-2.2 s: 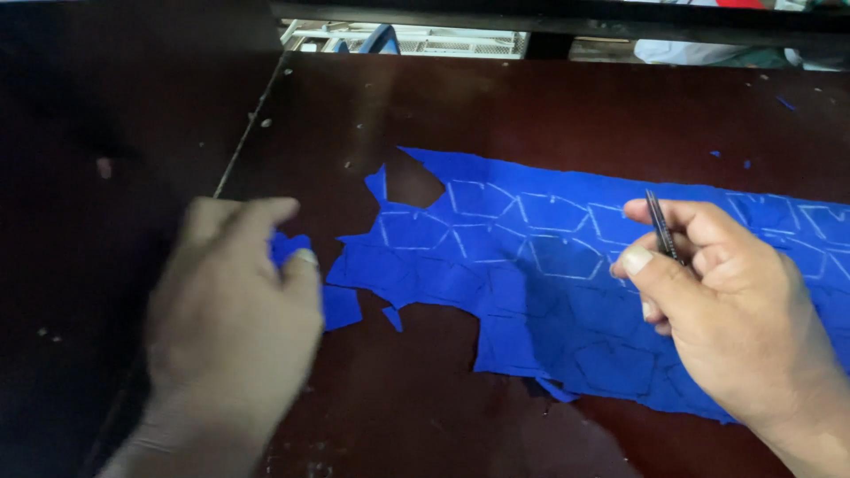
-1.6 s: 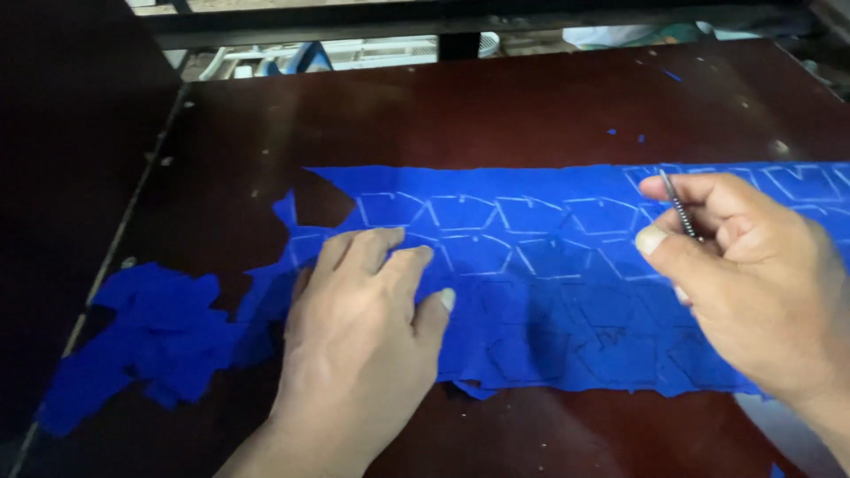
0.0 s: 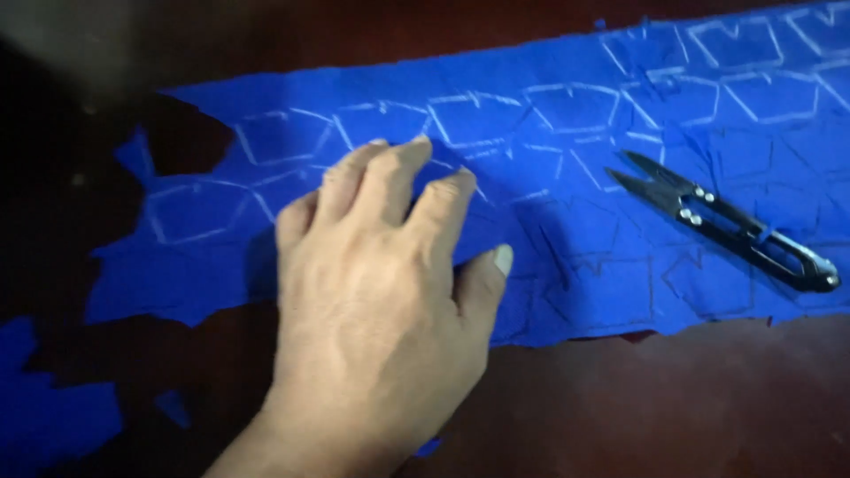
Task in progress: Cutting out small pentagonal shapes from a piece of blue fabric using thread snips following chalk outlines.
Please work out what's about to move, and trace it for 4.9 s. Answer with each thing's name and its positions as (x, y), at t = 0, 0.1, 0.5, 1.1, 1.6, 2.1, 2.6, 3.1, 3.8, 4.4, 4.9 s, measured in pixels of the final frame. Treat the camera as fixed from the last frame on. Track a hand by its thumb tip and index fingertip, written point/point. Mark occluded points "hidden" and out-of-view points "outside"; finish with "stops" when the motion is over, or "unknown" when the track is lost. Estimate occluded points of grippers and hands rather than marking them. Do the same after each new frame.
black thread snips: (728, 223) (728, 223) (728, 223) (697, 199) (735, 142) outside outside outside outside (746, 193) (773, 169)
chalk-marked blue fabric sheet: (558, 186) (558, 186) (558, 186) (558, 186) (521, 206) (597, 185) (624, 112) (615, 142) (612, 160) (600, 171) (603, 156)
left hand: (500, 259)/(465, 188) (499, 261)/(463, 188) (508, 265)/(464, 179) (244, 231)/(226, 202) (302, 331)/(274, 380) (261, 214)/(292, 173) (342, 128)/(278, 24) (238, 160)/(262, 147) (392, 254)/(382, 252) (220, 192)/(256, 230) (215, 225)/(191, 208)

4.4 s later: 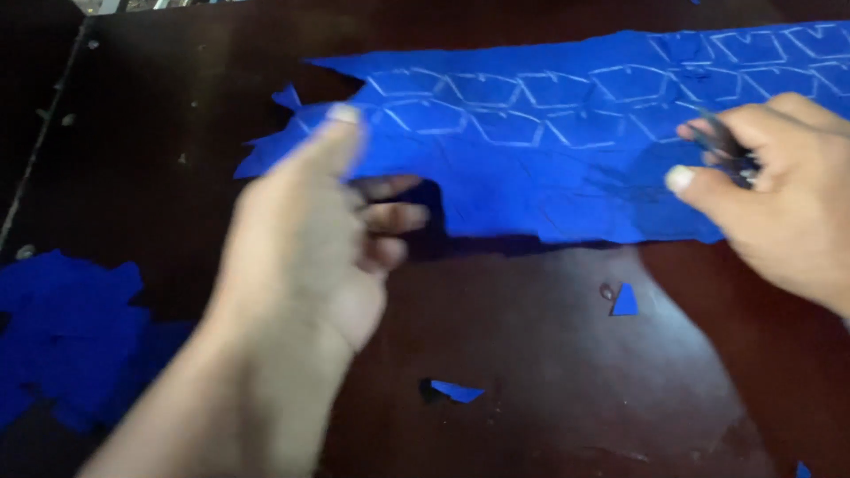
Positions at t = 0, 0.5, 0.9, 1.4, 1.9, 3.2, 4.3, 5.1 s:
black thread snips: (730, 149) (750, 135) (745, 123) (690, 140) (809, 96) (836, 96) (580, 260) (595, 240)
chalk-marked blue fabric sheet: (618, 143) (620, 132) (628, 119) (632, 106) (647, 97) (660, 109) (621, 113) (642, 112)
left hand: (350, 114)/(370, 145) (334, 145)/(311, 137) (448, 173)/(414, 208) (510, 185)/(481, 222) (534, 99)/(516, 109) (560, 139)/(545, 158) (550, 132)/(519, 128) (580, 128)/(548, 152)
right hand: (680, 171)/(687, 134) (701, 157)/(711, 126) (685, 147)/(702, 115) (655, 152)/(699, 172) (718, 108)/(739, 112) (831, 67)/(769, 65) (612, 197)/(568, 215) (636, 179)/(597, 199)

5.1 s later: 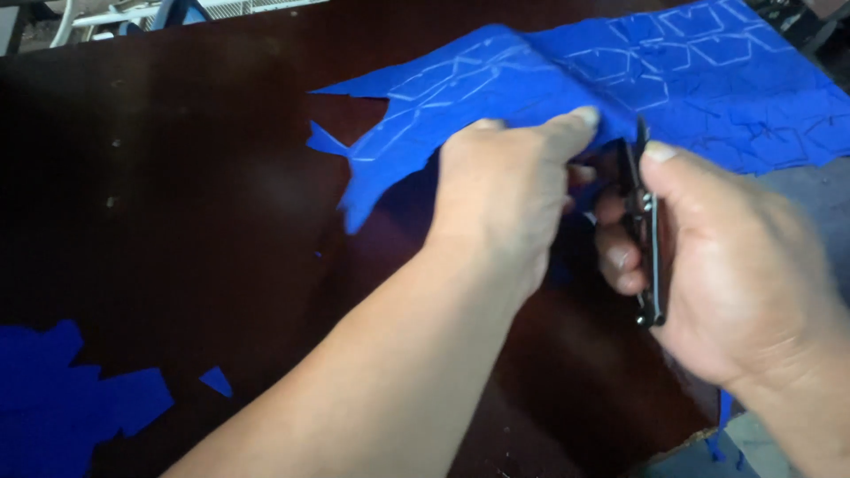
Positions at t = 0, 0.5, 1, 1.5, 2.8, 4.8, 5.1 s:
black thread snips: (645, 226) (644, 218) (633, 226) (637, 226) (624, 217) hidden (715, 39)
chalk-marked blue fabric sheet: (618, 90) (585, 75) (581, 72) (580, 84) (568, 80) (553, 92) (564, 68)
left hand: (594, 108)/(559, 138) (588, 123)/(560, 154) (585, 113)/(568, 164) (573, 121)/(563, 179) (571, 112)/(557, 164) (554, 128)/(552, 166) (547, 138)/(576, 175)
right hand: (648, 156)/(608, 181) (648, 154)/(610, 182) (640, 164)/(615, 206) (646, 164)/(599, 200) (633, 152)/(613, 198) (713, 193)/(676, 206) (693, 52)/(692, 50)

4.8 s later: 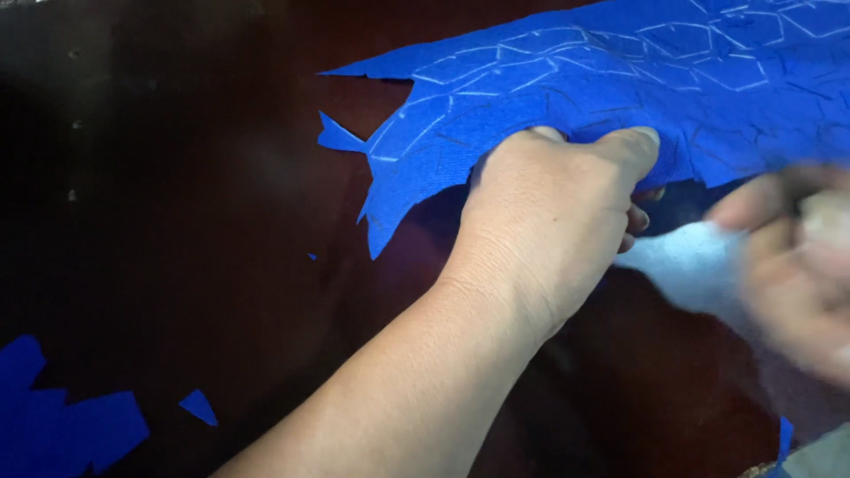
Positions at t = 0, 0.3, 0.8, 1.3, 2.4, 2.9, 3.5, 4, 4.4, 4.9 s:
black thread snips: hidden (797, 29) (773, 75) (823, 68) (815, 76) (817, 60) (815, 42) (805, 46) (811, 40) (798, 56)
chalk-marked blue fabric sheet: (644, 86) (664, 54) (752, 38) (784, 1) outside outside outside outside outside outside
left hand: (647, 135)/(628, 181) (635, 146)/(663, 194) (618, 34)/(625, 18) outside outside outside outside outside outside outside
right hand: (764, 205)/(719, 218) (770, 44)/(765, 42) (790, 89)/(736, 118) outside/(717, 51) outside/(690, 78) outside/(697, 60) outside/(731, 38) outside/(731, 37) outside/(785, 28) outside/(749, 47)

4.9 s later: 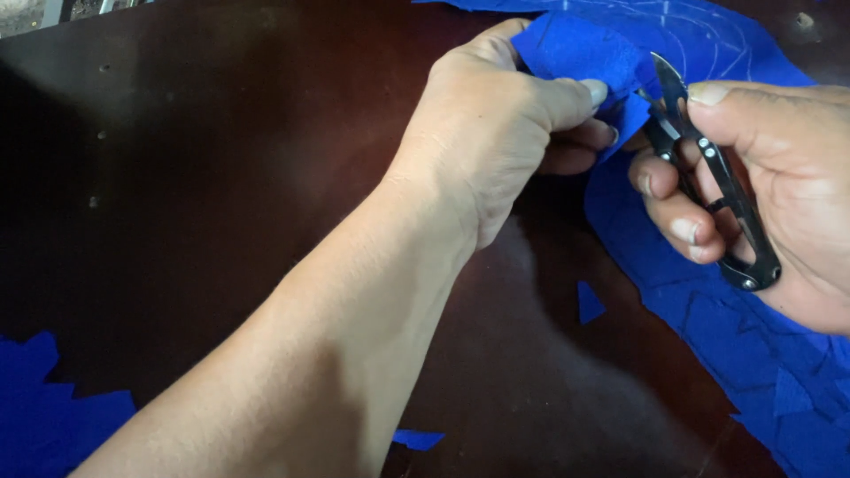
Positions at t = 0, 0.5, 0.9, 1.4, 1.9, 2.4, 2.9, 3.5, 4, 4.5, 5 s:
black thread snips: (709, 175) (713, 202) (715, 191) (708, 170) (715, 155) (718, 149) (717, 150) (728, 141) (726, 146) (739, 185) (726, 241)
chalk-marked blue fabric sheet: (675, 143) (678, 146) (676, 144) (687, 133) (697, 114) (705, 106) (705, 103) (717, 99) (720, 102) (729, 74) (745, 117)
left hand: (602, 94)/(594, 65) (582, 51)/(572, 64) (591, 41)/(566, 53) (604, 31)/(577, 38) (614, 29)/(593, 27) (630, 28)/(608, 22) (619, 23)/(600, 20) (638, 29)/(607, 31) (625, 22)/(612, 22) (620, 84)/(620, 58) (628, 157)/(614, 117)
right hand: (691, 102)/(663, 158) (691, 117)/(620, 173) (693, 110)/(614, 163) (692, 85)/(619, 141) (697, 71)/(639, 118) (698, 68)/(648, 111) (694, 71)/(645, 115) (703, 61)/(652, 105) (697, 70)/(658, 107) (704, 110)/(668, 147) (695, 163)/(663, 213)

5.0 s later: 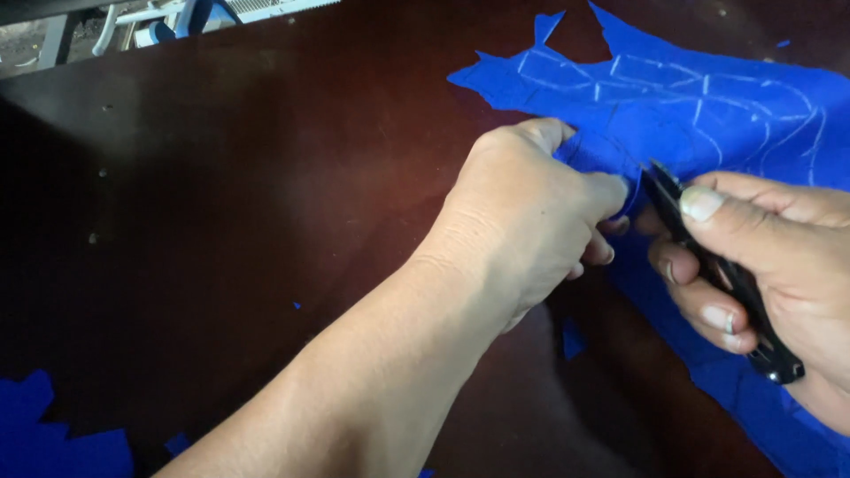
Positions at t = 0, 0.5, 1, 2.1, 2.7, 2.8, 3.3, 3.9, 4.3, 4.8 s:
black thread snips: (721, 272) (714, 264) (739, 267) (736, 252) (733, 253) (734, 245) (726, 247) (724, 246) (723, 241) (723, 236)
chalk-marked blue fabric sheet: (730, 153) (704, 163) (725, 159) (700, 147) (708, 139) (704, 136) (687, 146) (688, 144) (685, 144) (681, 140)
left hand: (614, 191)/(604, 149) (600, 169)/(598, 156) (614, 187)/(591, 133) (615, 164)/(607, 155) (613, 164)/(584, 152) (613, 162)/(572, 138) (610, 158)/(606, 184) (611, 162)/(609, 169) (609, 164)/(615, 181) (607, 144)/(607, 183)
right hand: (686, 194)/(656, 242) (686, 193)/(630, 226) (702, 180)/(639, 222) (684, 173)/(655, 216) (683, 170)/(669, 218) (683, 165)/(676, 214) (677, 169)/(674, 218) (674, 169)/(665, 215) (672, 164)/(675, 222) (679, 157)/(683, 212)

